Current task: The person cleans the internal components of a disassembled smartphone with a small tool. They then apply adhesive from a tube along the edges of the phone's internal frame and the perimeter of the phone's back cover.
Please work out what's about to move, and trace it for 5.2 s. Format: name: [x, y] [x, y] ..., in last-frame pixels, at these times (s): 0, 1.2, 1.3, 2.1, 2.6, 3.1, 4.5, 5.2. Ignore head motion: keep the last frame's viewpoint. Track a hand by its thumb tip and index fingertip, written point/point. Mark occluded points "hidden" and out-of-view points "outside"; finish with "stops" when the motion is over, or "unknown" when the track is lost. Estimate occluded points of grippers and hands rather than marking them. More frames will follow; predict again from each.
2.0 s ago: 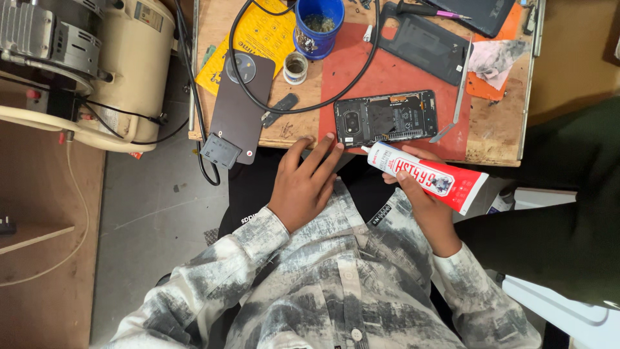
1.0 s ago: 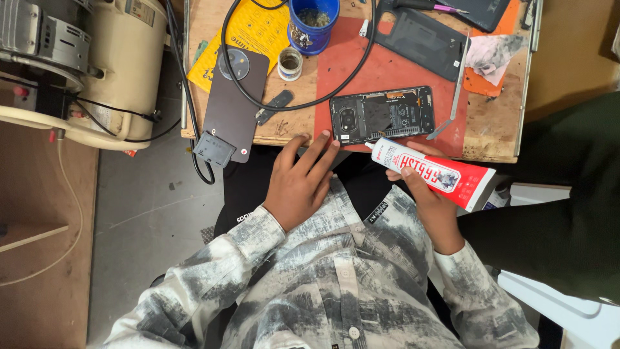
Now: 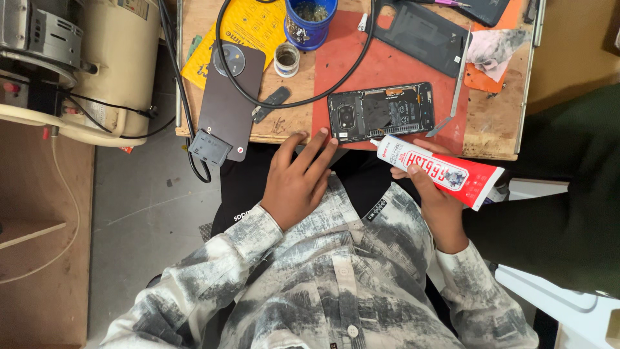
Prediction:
red and white adhesive tube: [438, 171] [448, 169] [448, 169] [458, 167] [465, 165] [471, 165] [494, 161] [507, 161]
right hand: [414, 165]/[419, 143] [423, 165]/[429, 141] [423, 164]/[429, 141] [434, 160]/[438, 139] [441, 158]/[444, 138] [443, 158]/[449, 138] [465, 153]/[471, 135] [478, 153]/[484, 135]

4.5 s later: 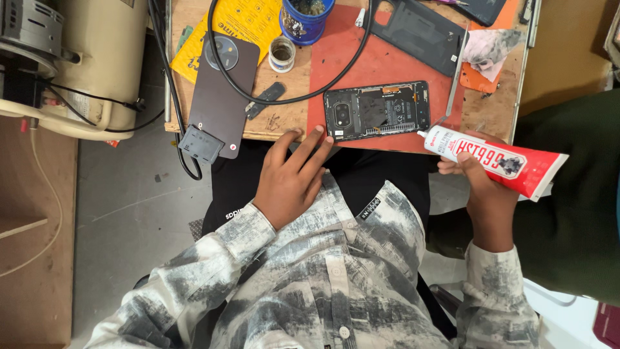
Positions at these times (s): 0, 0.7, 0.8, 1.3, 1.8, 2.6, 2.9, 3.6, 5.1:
red and white adhesive tube: [492, 160] [504, 161] [505, 161] [511, 160] [512, 157] [507, 158] [508, 158] [505, 159] [503, 150]
right hand: [464, 152]/[470, 133] [476, 152]/[482, 134] [477, 152]/[483, 134] [483, 150]/[488, 133] [483, 149]/[488, 131] [479, 151]/[483, 133] [478, 151]/[483, 134] [477, 150]/[480, 132] [476, 141]/[483, 123]

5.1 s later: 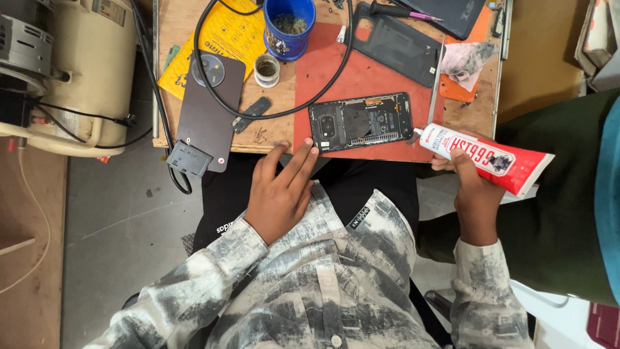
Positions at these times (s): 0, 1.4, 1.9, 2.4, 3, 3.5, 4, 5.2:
red and white adhesive tube: [483, 158] [486, 157] [475, 136] [474, 132] [473, 131] [471, 134] [474, 136] [477, 143]
right hand: [458, 150]/[463, 132] [458, 148]/[467, 131] [452, 128]/[447, 118] [450, 125]/[446, 114] [449, 125]/[448, 113] [443, 124]/[450, 106] [447, 129]/[455, 112] [449, 136]/[459, 120]

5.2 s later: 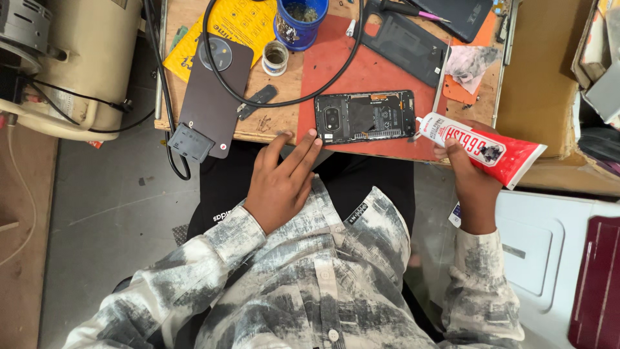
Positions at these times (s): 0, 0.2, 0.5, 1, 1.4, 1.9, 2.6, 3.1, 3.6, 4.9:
red and white adhesive tube: [480, 147] [482, 146] [478, 145] [479, 149] [480, 151] [477, 124] [439, 99] [436, 96] [445, 97] [458, 96]
right hand: [452, 139]/[463, 124] [454, 138]/[465, 125] [451, 137]/[461, 120] [452, 141]/[462, 124] [451, 144]/[464, 128] [450, 118]/[450, 106] [417, 98]/[416, 88] [414, 95]/[412, 88] [422, 94]/[420, 88] [436, 95]/[434, 89]

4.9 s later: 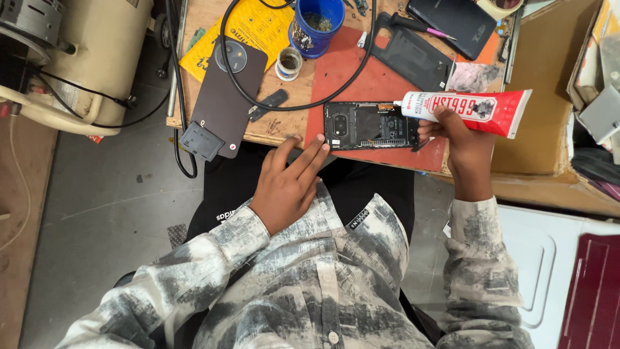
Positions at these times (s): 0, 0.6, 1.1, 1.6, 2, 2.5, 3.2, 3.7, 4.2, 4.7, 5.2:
red and white adhesive tube: [464, 110] [474, 111] [481, 112] [487, 114] [489, 114] [491, 115] [493, 118] [430, 115] [400, 103] [420, 103] [428, 104]
right hand: [443, 107]/[441, 102] [451, 109]/[451, 101] [459, 110]/[457, 102] [464, 111]/[460, 104] [467, 111]/[464, 104] [469, 111]/[463, 107] [472, 114]/[467, 107] [414, 112]/[403, 111] [380, 103]/[374, 102] [398, 102]/[393, 100] [408, 103]/[404, 101]

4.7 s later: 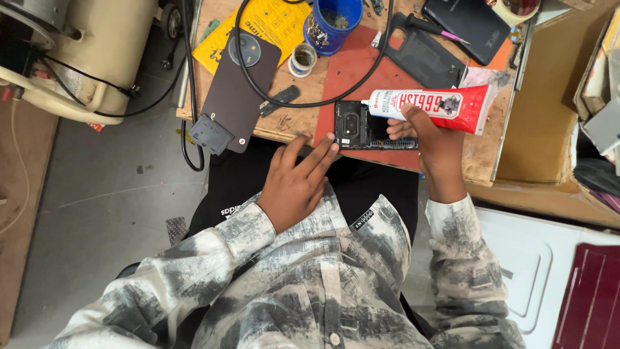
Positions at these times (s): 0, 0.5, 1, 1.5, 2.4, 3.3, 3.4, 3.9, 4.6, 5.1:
red and white adhesive tube: [431, 107] [439, 108] [452, 110] [460, 110] [427, 113] [409, 111] [409, 111] [408, 114] [408, 117] [408, 119]
right hand: [409, 104]/[404, 103] [419, 105]/[414, 104] [431, 105]/[425, 105] [439, 106]/[434, 105] [408, 112]/[400, 111] [387, 111]/[385, 101] [387, 111]/[385, 102] [387, 113]/[383, 106] [387, 116]/[383, 109] [387, 119]/[384, 113]

